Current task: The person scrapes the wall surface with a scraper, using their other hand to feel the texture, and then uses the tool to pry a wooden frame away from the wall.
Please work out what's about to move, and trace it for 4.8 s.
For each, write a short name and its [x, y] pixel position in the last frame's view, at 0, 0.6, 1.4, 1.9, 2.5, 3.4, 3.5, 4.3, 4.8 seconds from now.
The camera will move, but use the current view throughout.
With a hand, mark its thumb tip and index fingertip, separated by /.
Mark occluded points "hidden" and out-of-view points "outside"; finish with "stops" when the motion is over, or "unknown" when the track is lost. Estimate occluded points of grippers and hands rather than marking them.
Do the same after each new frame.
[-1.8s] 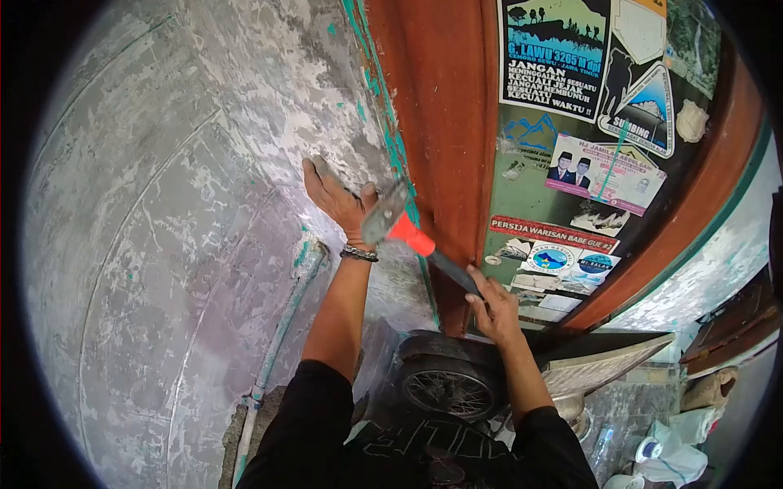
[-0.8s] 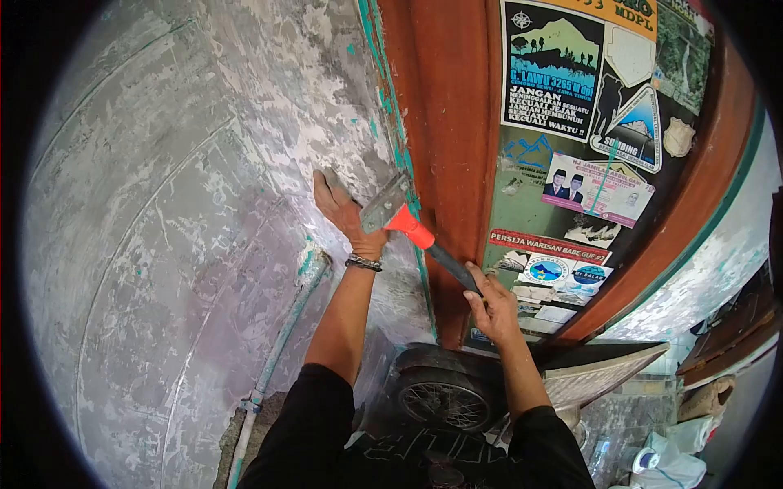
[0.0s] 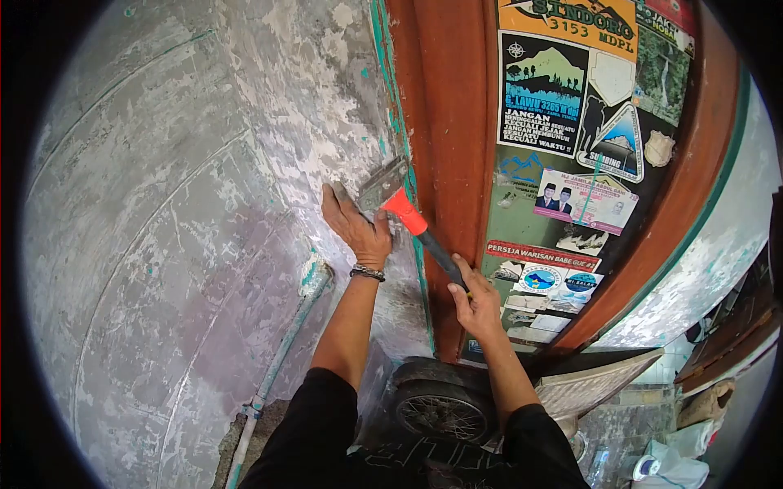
scraper with red and black handle: [427, 240] [417, 219] [420, 191] [419, 158] [422, 155] [427, 136] [426, 133] [434, 126] [432, 117]
right hand: [452, 283]/[457, 254] [440, 271]/[448, 239] [448, 254]/[454, 218] [457, 229]/[463, 192] [463, 226]/[468, 190] [474, 212]/[477, 173] [473, 209]/[477, 171] [485, 201]/[487, 163] [486, 192]/[487, 153]

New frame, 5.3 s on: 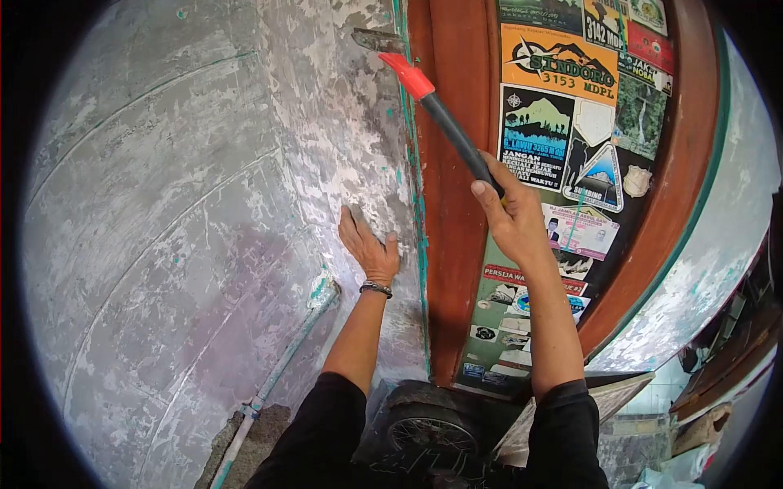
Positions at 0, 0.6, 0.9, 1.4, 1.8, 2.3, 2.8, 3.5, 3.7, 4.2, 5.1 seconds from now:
scraper with red and black handle: [433, 104] [425, 84] [429, 80] [429, 69] [425, 54] [421, 45] [427, 38] outside outside outside outside
left hand: [394, 228]/[351, 206] [394, 228]/[351, 205] [395, 229]/[351, 206] [395, 229]/[350, 205] [414, 244]/[352, 208] stops
right hand: [477, 182]/[479, 156] [467, 161]/[473, 131] [471, 157]/[474, 130] [472, 147]/[477, 120] [467, 134]/[470, 111] [460, 124]/[462, 103] [469, 114]/[471, 98] [455, 68]/[457, 55] [457, 71]/[461, 60] outside outside

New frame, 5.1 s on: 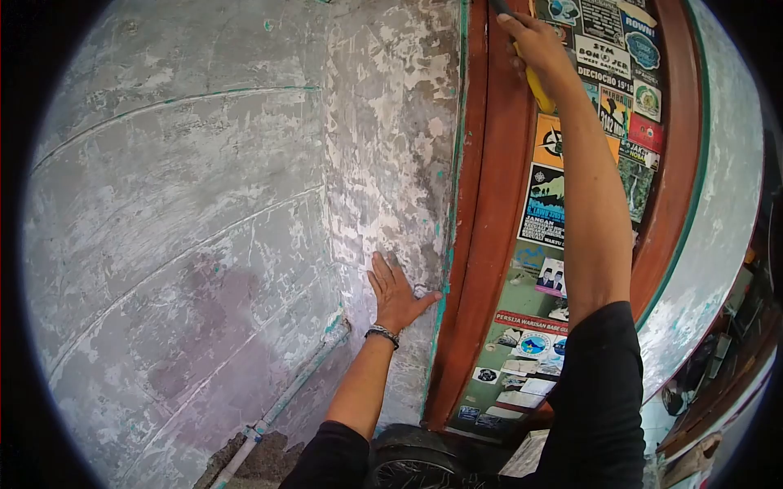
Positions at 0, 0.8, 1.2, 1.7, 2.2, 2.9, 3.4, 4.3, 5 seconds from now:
scraper with red and black handle: [500, 7] [492, 155] [472, 266] [470, 264] [467, 265] [463, 268] [459, 259] [462, 249] [470, 248]
right hand: [499, 18]/[498, 15] [527, 218]/[524, 216] [497, 318]/[500, 295] [496, 308]/[497, 288] [491, 309]/[492, 287] [485, 311]/[486, 291] [478, 305]/[481, 285] [481, 299]/[484, 277] [497, 294]/[498, 276]

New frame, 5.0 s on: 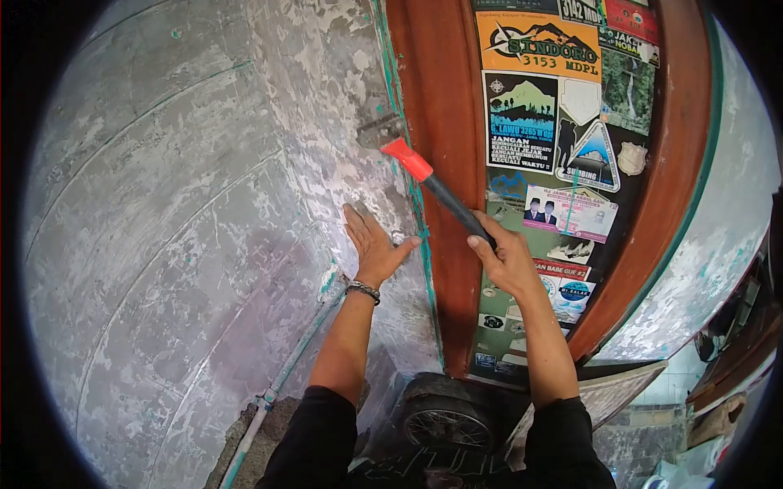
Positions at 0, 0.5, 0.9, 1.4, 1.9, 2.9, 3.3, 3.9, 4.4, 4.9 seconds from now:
scraper with red and black handle: [433, 185] [428, 188] [427, 191] [426, 170] [421, 141] [423, 145] [415, 120] [423, 136] [410, 88] [411, 57]
right hand: [471, 237]/[474, 213] [464, 243]/[467, 216] [464, 246]/[468, 217] [466, 228]/[467, 203] [465, 206]/[467, 181] [465, 206]/[465, 183] [454, 190]/[451, 177] [464, 201]/[465, 184] [451, 158]/[449, 147] [460, 122]/[462, 116]

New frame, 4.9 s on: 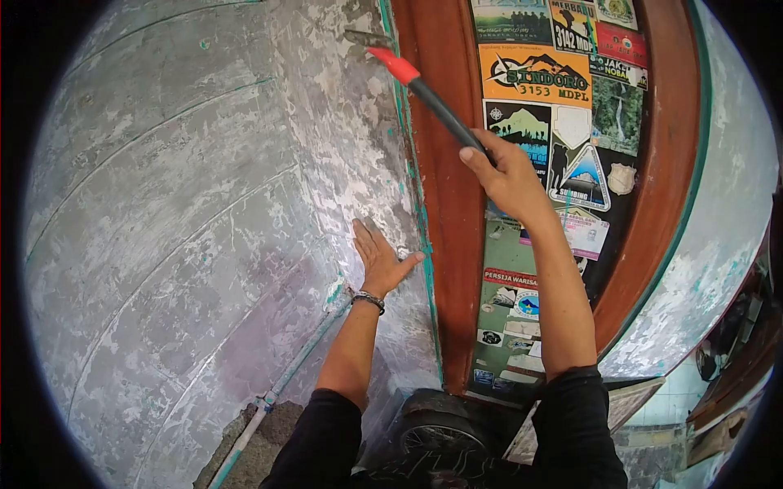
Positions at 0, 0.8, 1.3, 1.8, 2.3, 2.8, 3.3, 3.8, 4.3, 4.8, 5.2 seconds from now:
scraper with red and black handle: [420, 87] [403, 22] [548, 267] [525, 432] [513, 423] [505, 342] [449, 192] [431, 210] [430, 206] [429, 190] [428, 190]
left hand: [423, 255]/[364, 220] [423, 254]/[363, 221] [419, 197]/[374, 153] [387, 27]/[359, 8] outside [405, 125]/[372, 90] [413, 161]/[374, 119] [412, 157]/[373, 119] [412, 158]/[377, 122] [410, 160]/[387, 127] [410, 160]/[386, 131]
right hand: [461, 146]/[464, 140] [441, 79]/[448, 72] [532, 328]/[524, 306] [508, 466]/[523, 450] [518, 459]/[524, 445] [511, 413]/[518, 382] [483, 286]/[491, 254] [476, 285]/[479, 256] [480, 274]/[480, 245] [479, 266]/[482, 234] [483, 266]/[483, 235]

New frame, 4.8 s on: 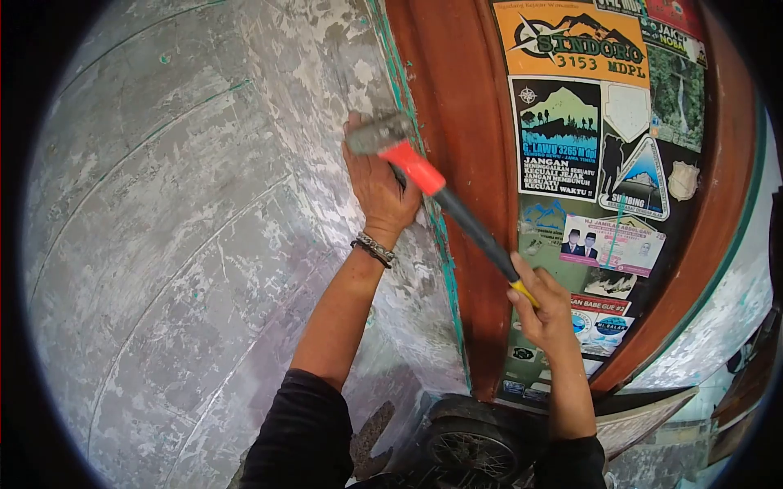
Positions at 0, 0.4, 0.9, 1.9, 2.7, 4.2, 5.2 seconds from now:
scraper with red and black handle: [445, 198] [445, 199] [439, 179] [440, 179] [432, 168] [411, 57] outside
left hand: [420, 160]/[387, 122] [419, 161]/[386, 127] [418, 158]/[385, 129] [418, 161]/[378, 125] [416, 159]/[364, 119] stops
right hand: [511, 291]/[514, 253] [516, 291]/[516, 253] [516, 280]/[517, 238] [518, 278]/[519, 236] [506, 275]/[510, 232] [511, 184]/[508, 129] [480, 33]/[471, 2]

